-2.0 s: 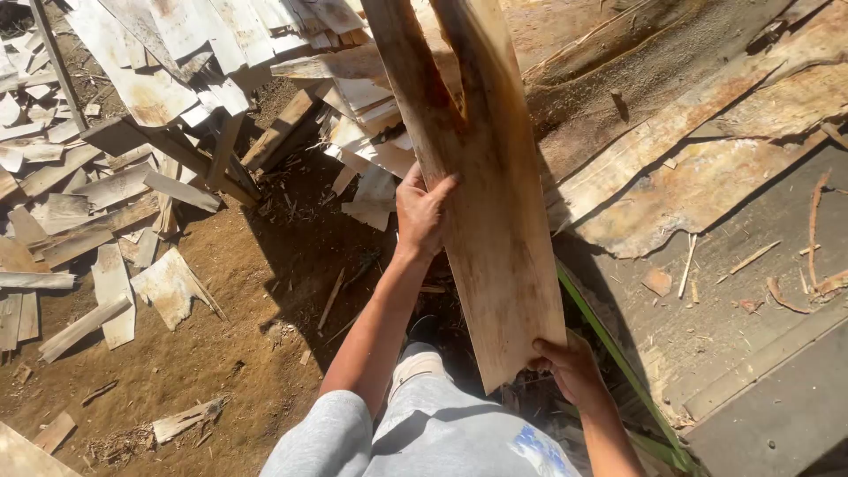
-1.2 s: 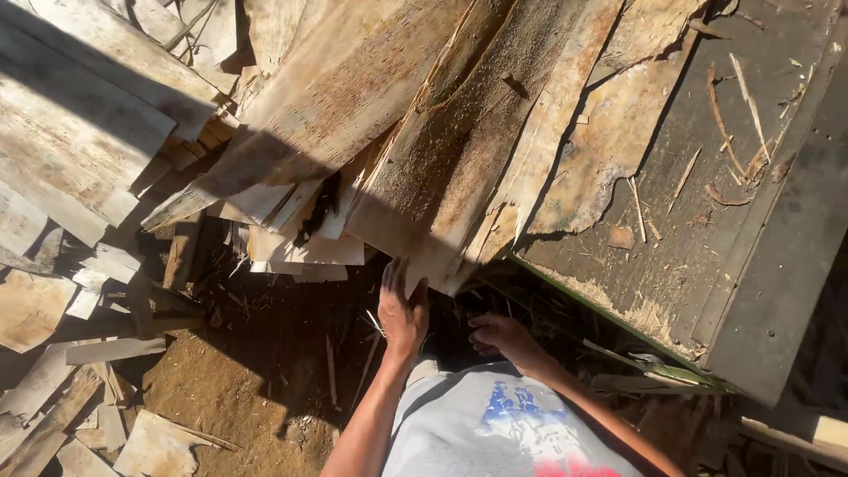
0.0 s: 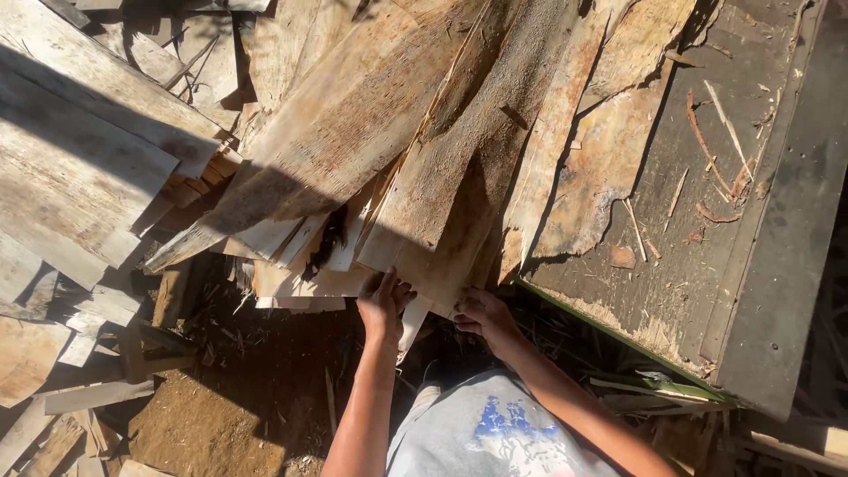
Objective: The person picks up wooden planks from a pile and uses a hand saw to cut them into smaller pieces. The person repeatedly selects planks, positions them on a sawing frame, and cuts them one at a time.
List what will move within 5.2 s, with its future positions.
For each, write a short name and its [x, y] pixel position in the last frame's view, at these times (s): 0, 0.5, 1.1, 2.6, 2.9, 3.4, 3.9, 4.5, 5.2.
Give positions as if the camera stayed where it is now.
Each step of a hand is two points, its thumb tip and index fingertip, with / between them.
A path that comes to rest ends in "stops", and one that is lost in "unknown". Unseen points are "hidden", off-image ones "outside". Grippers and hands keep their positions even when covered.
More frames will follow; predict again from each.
veneer sheet with long pointed end: [338, 126] [338, 126] [338, 89] [314, 181] [394, 169] [580, 171] [561, 160] stops
wide brown speckled veneer sheet: [457, 166] [470, 151] [468, 128] [468, 128] [468, 128] [468, 128] [432, 162] [438, 129] [308, 50]
left hand: [391, 270]/[394, 273] [400, 290]/[391, 284] [323, 171]/[290, 152] [300, 414]/[292, 401] [316, 398]/[304, 384] [401, 273]/[400, 240] [410, 307]/[417, 251] [397, 279]/[415, 246] [254, 211]/[266, 190]
right hand: [463, 307]/[463, 294] [480, 299]/[480, 286] [399, 268]/[415, 234] [349, 256]/[369, 196] [380, 260]/[400, 188] [639, 162]/[669, 117] [439, 248]/[460, 230] [455, 221]/[462, 218] [241, 221]/[244, 180]

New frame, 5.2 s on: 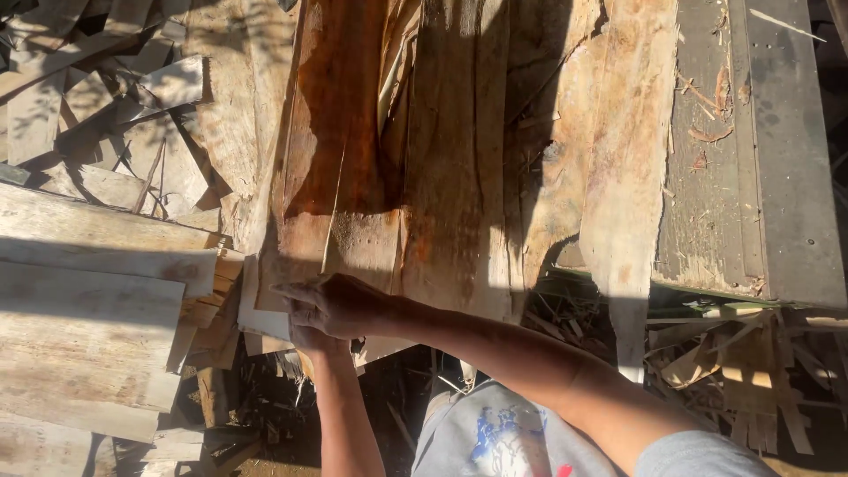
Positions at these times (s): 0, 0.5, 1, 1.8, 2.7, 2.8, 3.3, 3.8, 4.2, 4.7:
wide brown speckled veneer sheet: [331, 146] [290, 129] [290, 129] [290, 129] [290, 129] [290, 129] [290, 129] hidden hidden hidden
narrow pale veneer strip: [424, 159] [421, 188] [412, 161] [346, 175] [337, 155] [335, 156] [359, 53] stops
notched veneer sheet: [470, 159] [460, 187] [450, 159] [451, 157] [481, 164] [509, 170] [570, 177] [655, 192] [730, 208] [733, 154]
left hand: [295, 302]/[295, 275] [437, 319]/[421, 274] [441, 316]/[417, 270] [326, 302]/[331, 286] [337, 289]/[336, 278] [337, 288]/[339, 277] [418, 305]/[418, 289] [626, 341]/[616, 321] [683, 345]/[660, 305] [674, 311]/[667, 291]
right hand: [295, 320]/[277, 279] [472, 268]/[490, 250] [457, 255]/[478, 244] [425, 275]/[446, 241] [524, 273]/[537, 267] [567, 288]/[568, 281] [603, 314]/[607, 292] [673, 357]/[661, 341] [736, 369]/[737, 332] [723, 359]/[718, 321]

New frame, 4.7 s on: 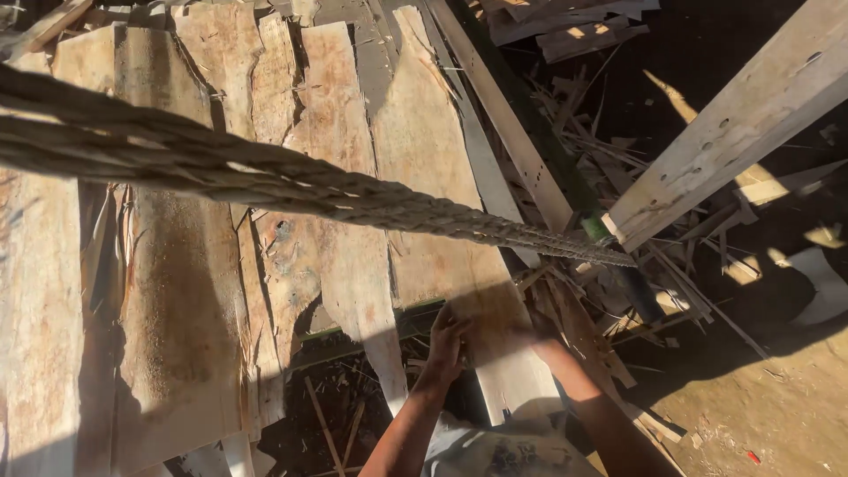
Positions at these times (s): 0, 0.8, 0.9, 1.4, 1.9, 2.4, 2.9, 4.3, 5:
notched veneer sheet: [435, 186] [464, 183] [463, 169] [445, 183] [454, 196] [447, 201] [452, 196] [452, 165] [455, 172]
green cutter blade lever with black handle: [537, 139] [536, 149] [537, 147] [537, 140] [535, 140] [534, 137] [530, 139] [535, 145] [537, 164]
left hand: [472, 320]/[466, 304] [488, 329]/[473, 301] [481, 324]/[464, 299] [483, 305]/[471, 284] [505, 328]/[487, 301] [501, 353]/[497, 332] [488, 331]/[481, 314] [489, 256]/[473, 236] [482, 247]/[467, 230]
right hand: [535, 339]/[526, 306] [602, 286]/[584, 263] [602, 288]/[586, 265] [599, 287]/[586, 265] [601, 289]/[589, 262] [599, 289]/[589, 263] [600, 288]/[589, 263] [603, 292]/[596, 267] [594, 301]/[596, 278]

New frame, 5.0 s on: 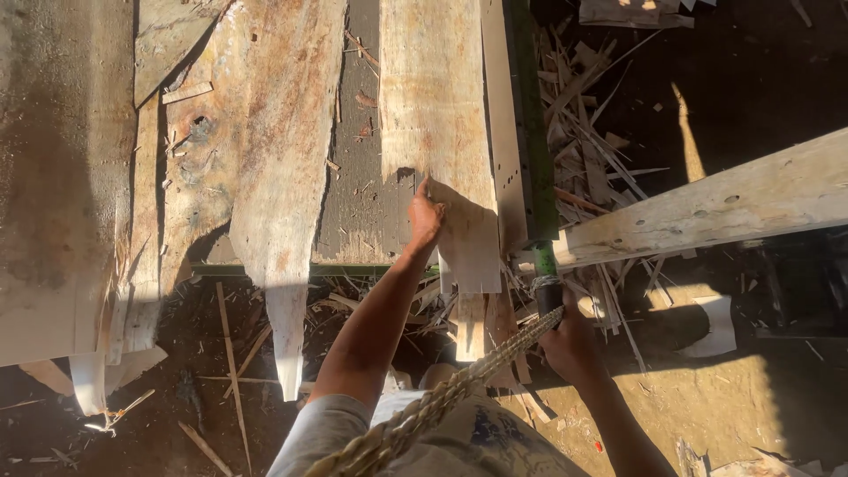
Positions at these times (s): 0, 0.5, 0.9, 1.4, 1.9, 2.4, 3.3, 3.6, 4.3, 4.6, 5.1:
notched veneer sheet: [435, 99] [431, 98] [419, 102] [402, 105] [391, 80] [447, 96] [435, 102] [437, 104] [434, 115] [436, 107] [422, 115]
green cutter blade lever with black handle: [533, 133] [541, 136] [502, 149] [537, 137] [528, 117] [540, 120] [537, 140] [541, 144] [516, 154] [536, 149] [538, 157]
left hand: [439, 201]/[428, 176] [426, 181]/[427, 165] [430, 197]/[416, 172] [448, 262]/[404, 224] [420, 231]/[407, 212] [391, 210]/[401, 193] [401, 241]/[391, 193] [400, 230]/[390, 190] [410, 223]/[392, 204] [400, 178]/[406, 179] [387, 202]/[394, 204]
right hand: [535, 318]/[547, 290] [539, 321]/[557, 287] [505, 320]/[515, 304] [527, 317]/[541, 300] [523, 315]/[535, 293] [530, 322]/[539, 297] [536, 323]/[549, 296] [543, 321]/[553, 293] [515, 321]/[532, 295] [541, 321]/[545, 299] [529, 316]/[542, 298]

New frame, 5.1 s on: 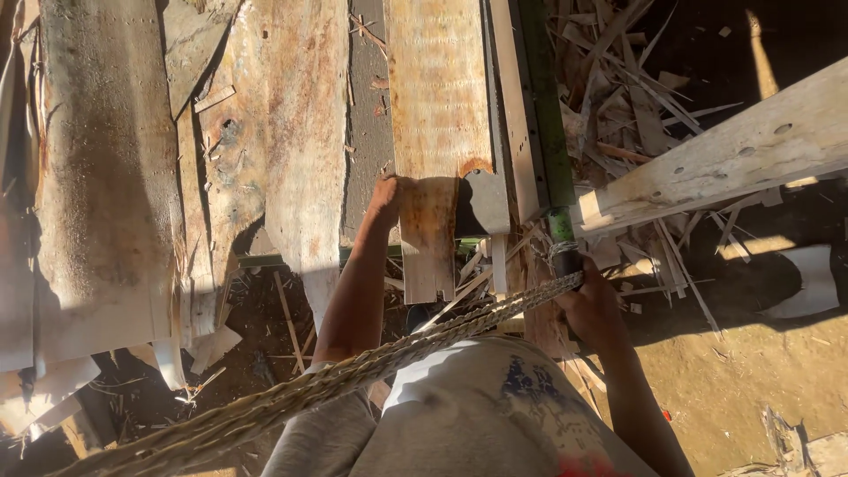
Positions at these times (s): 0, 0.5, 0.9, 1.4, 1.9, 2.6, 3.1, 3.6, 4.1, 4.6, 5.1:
notched veneer sheet: [437, 93] [433, 83] [417, 117] [418, 122] [298, 159] [290, 173] [292, 162] [212, 166] [292, 185] [307, 202] [189, 200]
green cutter blade lever with black handle: [547, 119] [548, 110] [554, 142] [556, 151] [546, 124] [542, 95] [548, 86] [554, 109] [552, 123] [558, 127] [560, 119]
left hand: [410, 183]/[417, 185] [400, 162]/[397, 139] [385, 155]/[388, 152] [380, 163]/[378, 143] [199, 217]/[196, 214] [324, 193]/[342, 192] [311, 180]/[321, 182] [238, 206]/[240, 199] [261, 217]/[263, 215] [278, 233]/[275, 236] [137, 214]/[114, 227]
right hand: [547, 282]/[563, 265] [554, 287]/[565, 268] [551, 282]/[566, 265] [551, 277]/[568, 267] [546, 281]/[562, 261] [550, 275]/[565, 260] [558, 285]/[569, 267] [554, 279]/[568, 266] [554, 280]/[564, 263] [564, 271]/[570, 257] [549, 264]/[578, 224]

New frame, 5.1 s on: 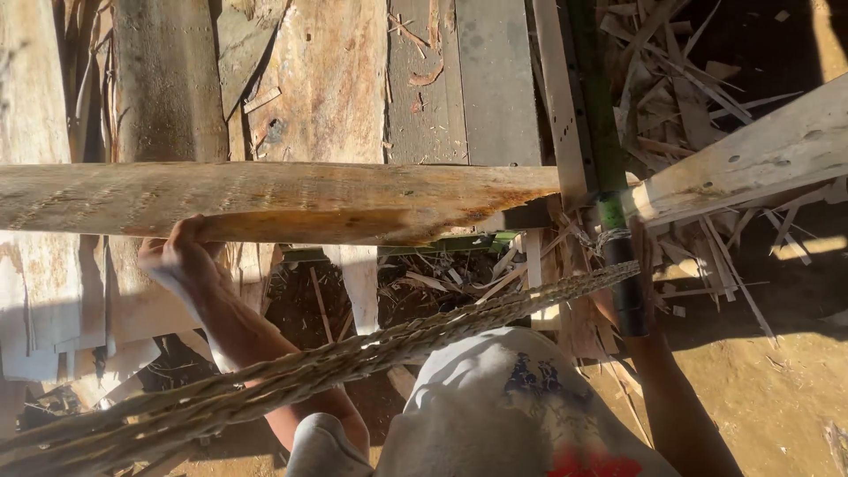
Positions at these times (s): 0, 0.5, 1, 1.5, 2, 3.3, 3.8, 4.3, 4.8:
notched veneer sheet: [232, 199] [202, 106] [482, 58] [477, 60] [482, 73] [483, 88] [473, 96] [465, 76] [473, 90]
green cutter blade lever with black handle: [596, 113] [588, 83] [588, 83] [591, 76] [586, 89] [590, 107] [597, 100] [585, 90] [593, 105]
left hand: [185, 212]/[165, 224] [85, 44]/[98, 48] [456, 227]/[439, 214] [480, 254]/[464, 224] [474, 230]/[460, 198] [471, 198]/[470, 196] [451, 202]/[451, 205] [444, 193]/[445, 193] [451, 183]/[446, 184]
right hand: [584, 264]/[616, 222] [531, 290]/[531, 280] [483, 246]/[475, 246] [623, 265]/[598, 262] [591, 288]/[606, 260] [589, 279]/[597, 279] [594, 274]/[597, 270] stops

